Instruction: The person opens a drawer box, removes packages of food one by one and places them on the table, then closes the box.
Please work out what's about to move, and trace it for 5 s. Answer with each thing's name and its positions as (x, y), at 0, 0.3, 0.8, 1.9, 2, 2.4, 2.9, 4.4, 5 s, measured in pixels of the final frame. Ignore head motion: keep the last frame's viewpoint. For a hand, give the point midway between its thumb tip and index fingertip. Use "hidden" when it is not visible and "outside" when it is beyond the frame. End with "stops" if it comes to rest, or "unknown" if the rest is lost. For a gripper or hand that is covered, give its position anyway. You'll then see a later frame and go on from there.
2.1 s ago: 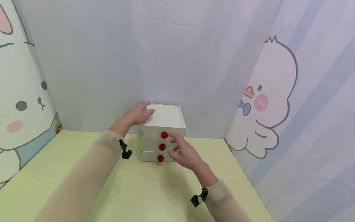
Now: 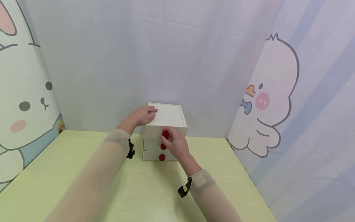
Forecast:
white top drawer with red knob: (165, 133) (164, 132) (164, 133) (164, 136) (164, 136) (164, 138) (164, 139) (164, 145) (164, 146)
right hand: (161, 135) (161, 135) (161, 137) (161, 142) (161, 143) (161, 145) (161, 147) (161, 157) (162, 162)

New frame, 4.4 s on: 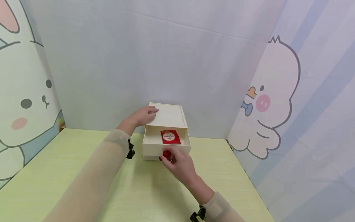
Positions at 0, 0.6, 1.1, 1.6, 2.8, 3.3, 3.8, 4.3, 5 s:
right hand: (162, 157) (163, 162) (163, 165) (162, 168) (163, 175) (168, 172) (171, 142) (166, 137) (165, 147)

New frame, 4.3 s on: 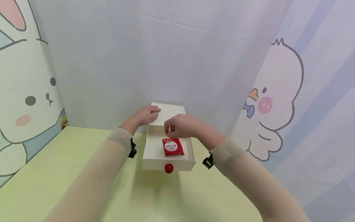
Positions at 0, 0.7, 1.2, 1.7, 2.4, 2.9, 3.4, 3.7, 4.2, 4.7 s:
red food packet: (173, 147) (173, 147) (174, 146) (177, 146) (181, 132) (189, 118) (200, 115) (202, 119) (199, 133) (197, 150)
right hand: (167, 137) (167, 147) (169, 148) (172, 146) (183, 132) (192, 119) (203, 116) (207, 121) (201, 135) (193, 154)

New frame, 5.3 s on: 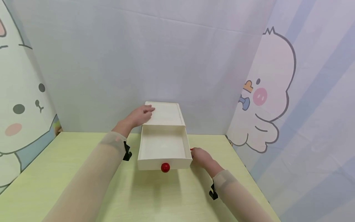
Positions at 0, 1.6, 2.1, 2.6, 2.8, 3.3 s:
red food packet: (192, 150) hidden (190, 139) stops

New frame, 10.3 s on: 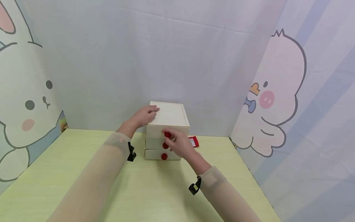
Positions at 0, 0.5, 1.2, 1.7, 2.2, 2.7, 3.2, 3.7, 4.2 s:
white middle drawer with red knob: (164, 144) (164, 144) (164, 144) (166, 144) (166, 144) (165, 146) (167, 150) (167, 154) (167, 156)
right hand: (162, 137) (162, 137) (163, 150) (161, 150) (162, 150) (161, 154) (162, 160) (163, 166) (163, 170)

